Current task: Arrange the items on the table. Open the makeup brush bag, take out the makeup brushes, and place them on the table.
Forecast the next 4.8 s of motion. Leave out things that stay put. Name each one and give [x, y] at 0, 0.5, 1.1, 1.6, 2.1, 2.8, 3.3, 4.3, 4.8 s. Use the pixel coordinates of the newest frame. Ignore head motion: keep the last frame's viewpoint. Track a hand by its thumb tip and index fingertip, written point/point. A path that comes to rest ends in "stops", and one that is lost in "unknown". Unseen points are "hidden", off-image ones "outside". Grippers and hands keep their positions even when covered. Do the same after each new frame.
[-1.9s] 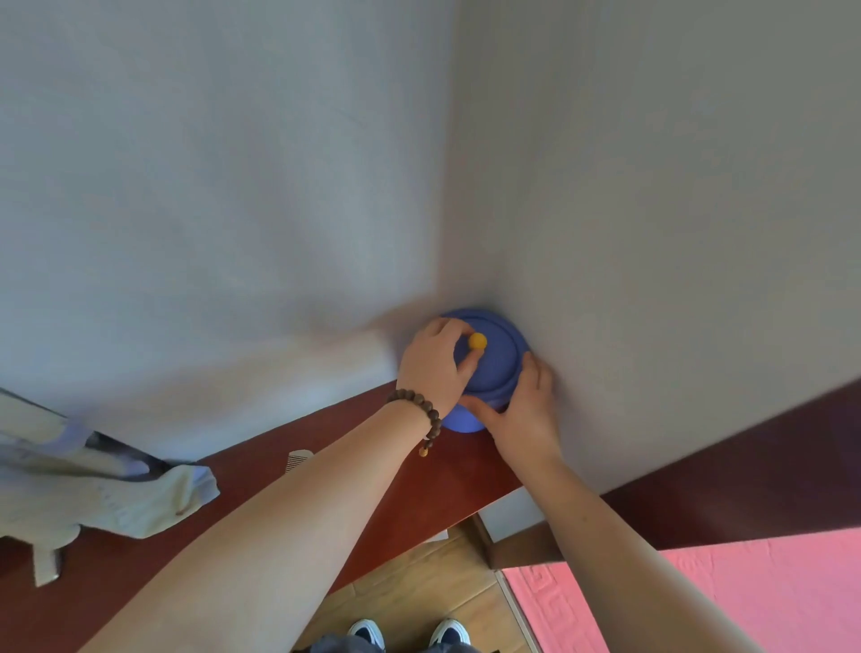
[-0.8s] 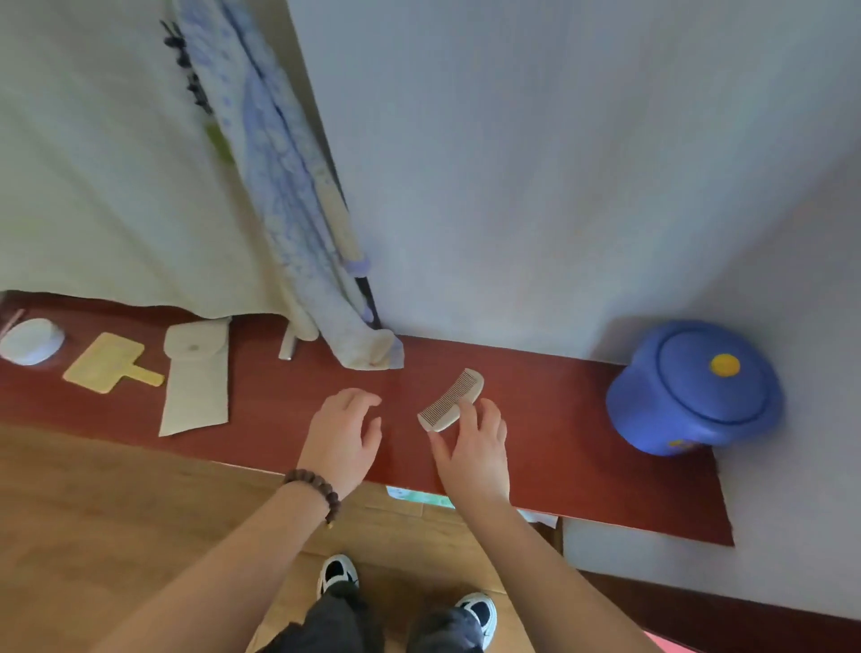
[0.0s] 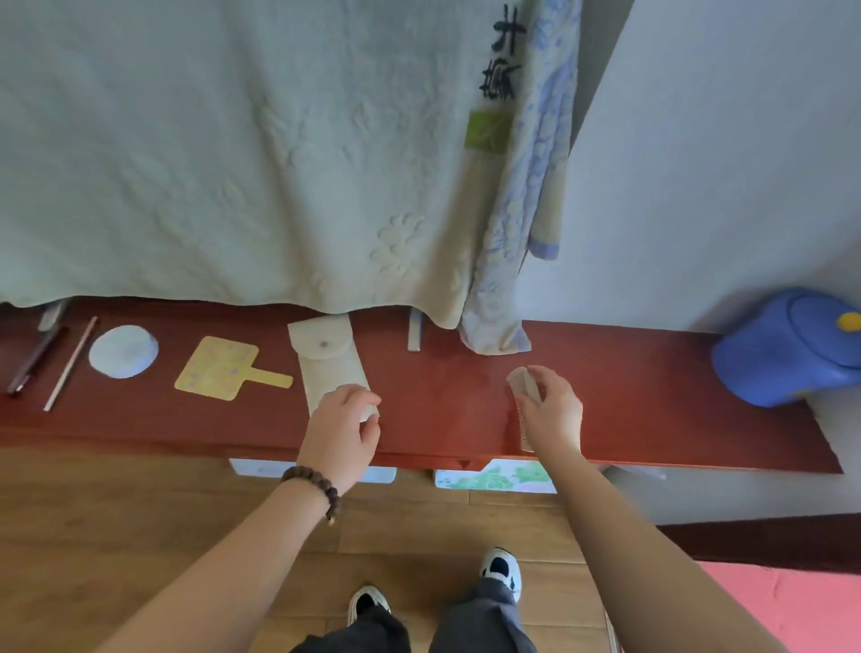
cream comb: [526, 407] [423, 387] [389, 383] [356, 376] stops
yellow hand mirror: [223, 370] [223, 370] [223, 370] [195, 364] [159, 351] [104, 350] stops
cream makeup brush pouch: [331, 369] [331, 369] [331, 369] [331, 369] [331, 369] [313, 373] [245, 360] [69, 349] [88, 358]
left hand: [371, 414]/[377, 401] [321, 391]/[328, 376] [252, 375]/[260, 359] [202, 405]/[212, 376] [184, 400]/[202, 365] [223, 381]/[239, 340] [223, 344]/[204, 291] [90, 349]/[123, 285] [72, 357]/[85, 280]
right hand: [524, 391]/[524, 369] [423, 351]/[422, 348] [397, 361]/[398, 361] [244, 393]/[259, 359] [216, 419]/[227, 385] [284, 387]/[314, 346] [224, 374]/[255, 322] [108, 243]/[98, 250] [147, 214]/[157, 213]

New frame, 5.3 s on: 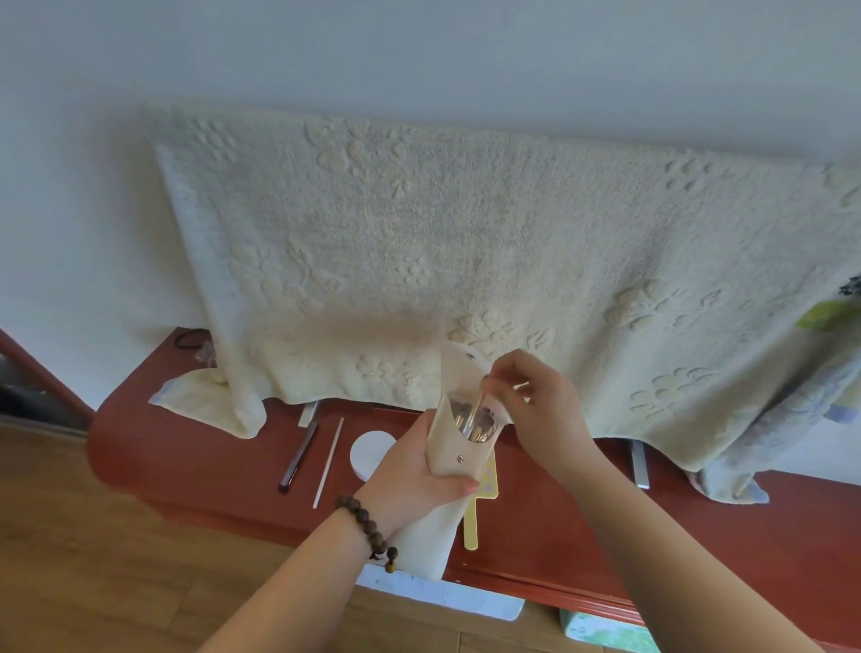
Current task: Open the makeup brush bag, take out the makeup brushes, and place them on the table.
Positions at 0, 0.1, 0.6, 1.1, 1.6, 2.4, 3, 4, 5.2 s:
cream makeup brush pouch: [445, 481] [446, 484] [462, 492] [417, 501] [424, 501] [458, 494] [458, 498] [451, 484] [449, 504]
clear-handled makeup brush: [478, 411] [491, 397] [513, 391] [525, 475] [505, 493] stops
clear-handled makeup brush: hidden hidden hidden hidden hidden hidden [494, 433] [563, 391] [523, 496]
left hand: [482, 482]/[466, 417] [479, 487]/[467, 423] [491, 497]/[480, 434] [443, 496]/[430, 452] [450, 494]/[438, 449] [482, 493]/[470, 440] [483, 495]/[467, 440] [477, 487]/[462, 434] [479, 513]/[473, 454]
right hand: [486, 383]/[491, 386] [516, 348]/[521, 351] [500, 384]/[514, 390] [515, 464]/[525, 463] [493, 485]/[510, 485] [494, 433]/[503, 438] [500, 404]/[502, 419] [573, 363]/[579, 367] [513, 384]/[491, 394]

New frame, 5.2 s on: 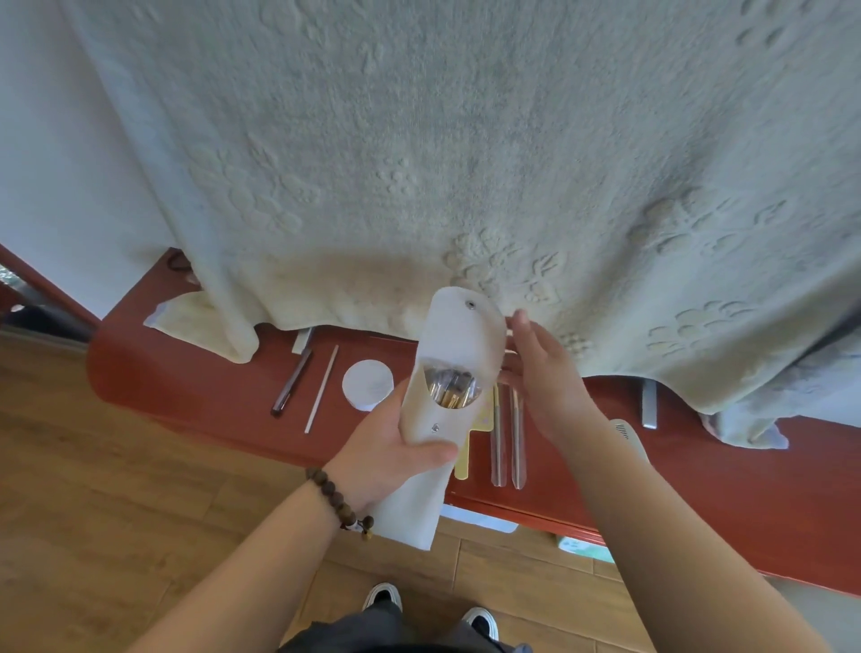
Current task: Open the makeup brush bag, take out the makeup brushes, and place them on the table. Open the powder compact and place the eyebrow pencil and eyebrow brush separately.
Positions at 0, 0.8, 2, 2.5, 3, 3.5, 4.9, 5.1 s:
cream makeup brush pouch: [430, 440] [473, 421] [517, 439] [549, 444] [569, 439] stops
left hand: [460, 452]/[458, 391] [488, 399]/[506, 357] [533, 387]/[548, 385] [564, 399]/[570, 393] [505, 439]/[506, 404] [515, 443]/[521, 407] [294, 401]/[299, 368] [276, 390]/[282, 357]
right hand: [510, 315]/[487, 326] [504, 344]/[489, 348] [563, 422]/[567, 366] [555, 480]/[558, 463] [577, 465]/[584, 460] [543, 473]/[556, 430] [349, 403]/[374, 354] [347, 399]/[370, 359]

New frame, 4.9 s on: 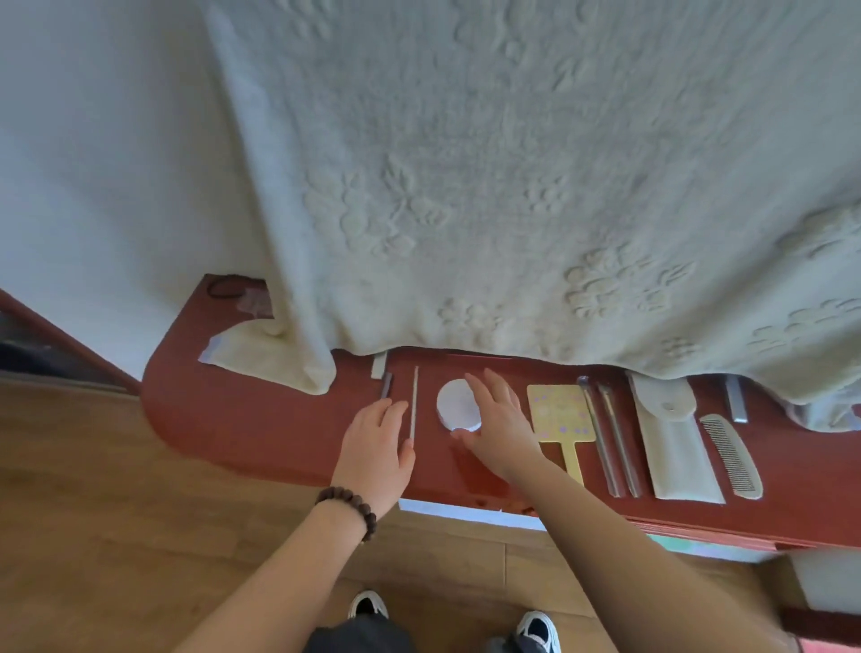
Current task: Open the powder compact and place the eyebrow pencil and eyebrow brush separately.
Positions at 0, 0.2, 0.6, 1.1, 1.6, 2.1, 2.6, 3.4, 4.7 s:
round white powder compact: [460, 405] [458, 403] [454, 386] [490, 415] [505, 417] [507, 420] [498, 403] stops
thin silver eyebrow pencil: [413, 411] [413, 411] [413, 411] [413, 411] [413, 411] [413, 411] [413, 411] [413, 411] [397, 396]
left hand: [407, 433]/[403, 397] [389, 423]/[385, 386] [462, 433]/[423, 346] [504, 456]/[482, 373] [503, 460]/[477, 381] [455, 472]/[434, 407] [434, 459]/[421, 410] [387, 455]/[373, 409] [399, 385]/[402, 390]
right hand: [455, 428]/[470, 373] [448, 423]/[461, 378] [448, 398]/[462, 355] [524, 389]/[499, 369] [526, 345]/[509, 361] [501, 366]/[509, 388] [474, 446]/[511, 405] [411, 418]/[439, 407] [418, 383]/[419, 385]

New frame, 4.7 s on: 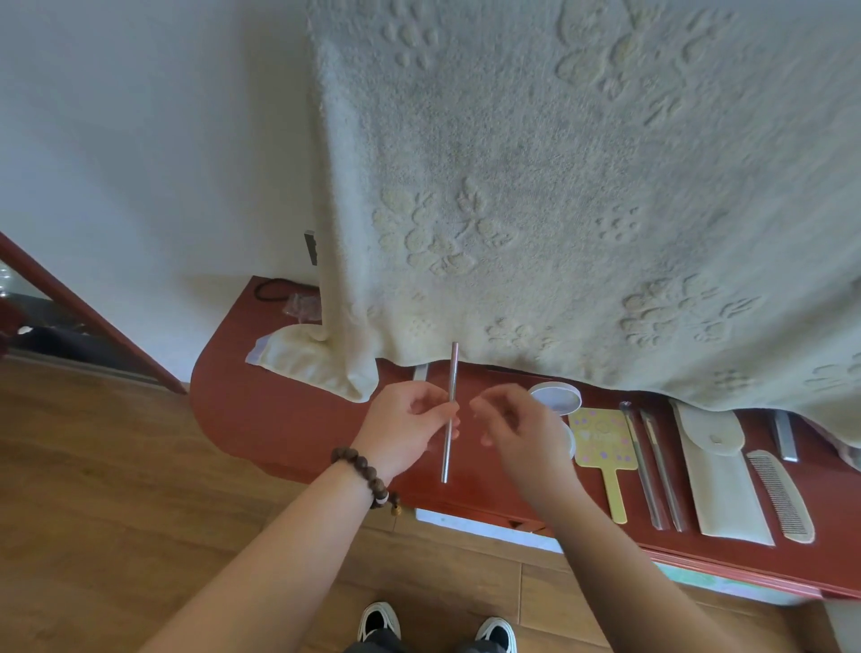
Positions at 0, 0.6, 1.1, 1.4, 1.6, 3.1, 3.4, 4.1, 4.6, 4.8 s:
thin silver eyebrow pencil: [449, 412] [481, 442] [467, 487] [466, 431] [470, 424] stops
small silver pencil cap: hidden hidden [530, 373] [517, 398] [509, 403] [491, 426] stops
dark brown makeup pen: [427, 411] [427, 411] [427, 411] [427, 411] [427, 411] [433, 411] [468, 415] [427, 438] [428, 409] [429, 412]
small dark pen cap: hidden hidden hidden hidden hidden hidden hidden [487, 367] [457, 408] [450, 417]
left hand: [454, 402]/[456, 407] [483, 443]/[491, 437] [471, 481]/[472, 477] [470, 426]/[467, 426] [471, 439]/[472, 423] [433, 421]/[423, 412] [459, 426]/[471, 422] [432, 443]/[428, 435] [431, 425]/[422, 410] [433, 422]/[421, 414]
right hand: [474, 402]/[474, 404] [500, 384]/[490, 368] [533, 367]/[527, 353] [517, 396]/[515, 382] [498, 420]/[505, 391] [485, 435]/[486, 404] [482, 392]/[474, 367] [488, 371]/[485, 349] [450, 424]/[457, 393] [442, 427]/[449, 396]

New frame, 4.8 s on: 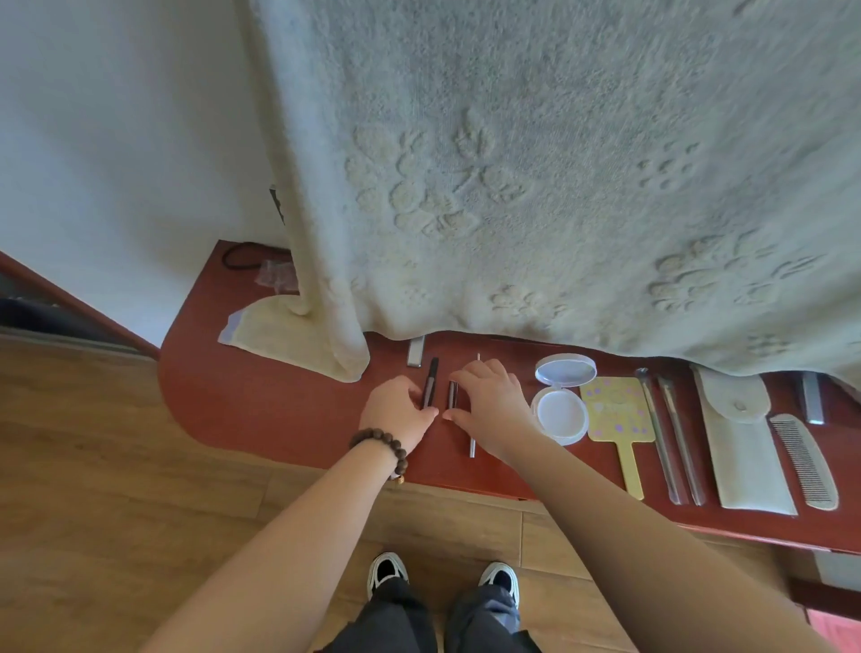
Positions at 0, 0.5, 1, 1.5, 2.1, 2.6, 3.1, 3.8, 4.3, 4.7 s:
round white powder compact: [561, 408] [561, 408] [561, 408] [561, 408] [561, 408] [561, 408] [561, 411] [521, 404] stops
dark brown makeup pen: [428, 394] [428, 397] [433, 400] [440, 399] [440, 399] [440, 399] [440, 399] [453, 391] [459, 389] [460, 395]
left hand: [433, 402]/[420, 393] [435, 406]/[419, 399] [435, 409]/[420, 401] [472, 437]/[464, 403] [469, 454]/[458, 399] [475, 450]/[459, 396] [497, 461]/[486, 402] [496, 452]/[477, 391] [493, 448]/[469, 388] [514, 446]/[491, 385]
right hand: [443, 408]/[449, 372] [437, 409]/[446, 374] [485, 414]/[490, 376] [540, 448]/[564, 407] [479, 441]/[487, 392] [491, 425]/[495, 379] [542, 443]/[574, 389] [507, 434]/[535, 382] [497, 433]/[525, 383] [582, 434]/[609, 396]

